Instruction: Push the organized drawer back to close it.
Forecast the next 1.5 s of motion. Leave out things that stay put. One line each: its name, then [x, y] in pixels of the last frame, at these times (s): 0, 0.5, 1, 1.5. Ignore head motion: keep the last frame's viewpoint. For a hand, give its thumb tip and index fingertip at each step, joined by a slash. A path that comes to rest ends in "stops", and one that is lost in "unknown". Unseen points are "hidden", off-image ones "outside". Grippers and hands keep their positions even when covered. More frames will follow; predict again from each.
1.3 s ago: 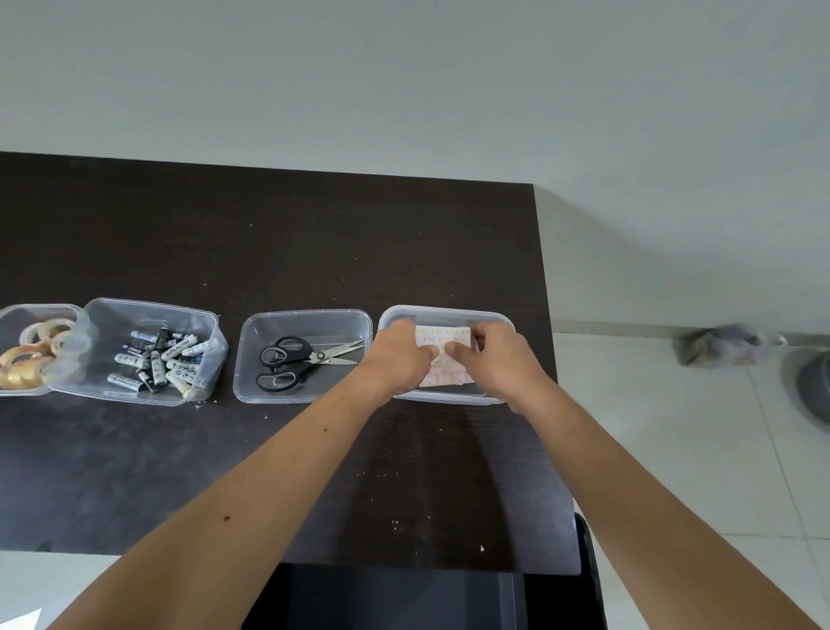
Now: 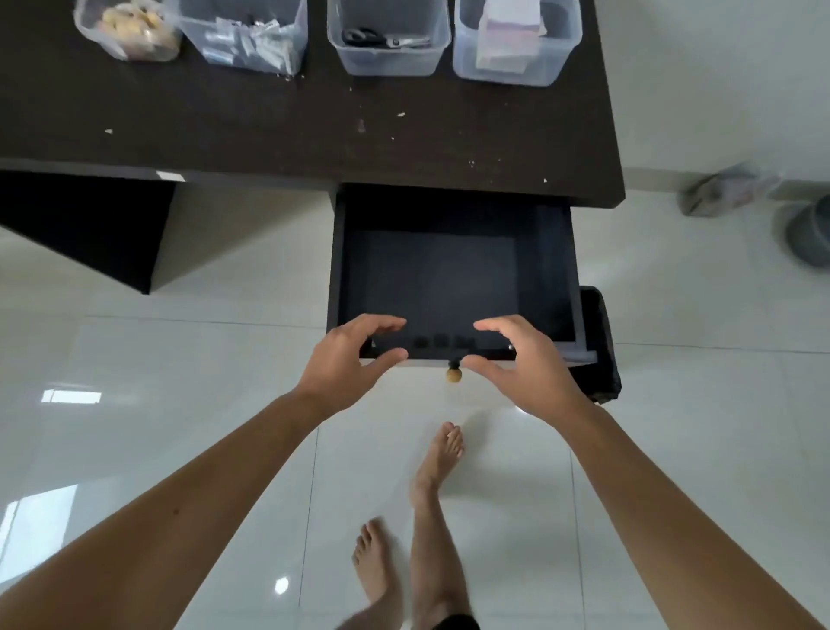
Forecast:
black drawer with round wooden knob: [454, 275] [455, 272] [451, 237] [447, 228]
left hand: [406, 350]/[404, 321] [394, 355]/[401, 336] [393, 260]/[378, 206] [398, 219]/[371, 163]
right hand: [463, 359]/[474, 328] [483, 360]/[480, 343] [476, 264]/[500, 218] [476, 220]/[511, 179]

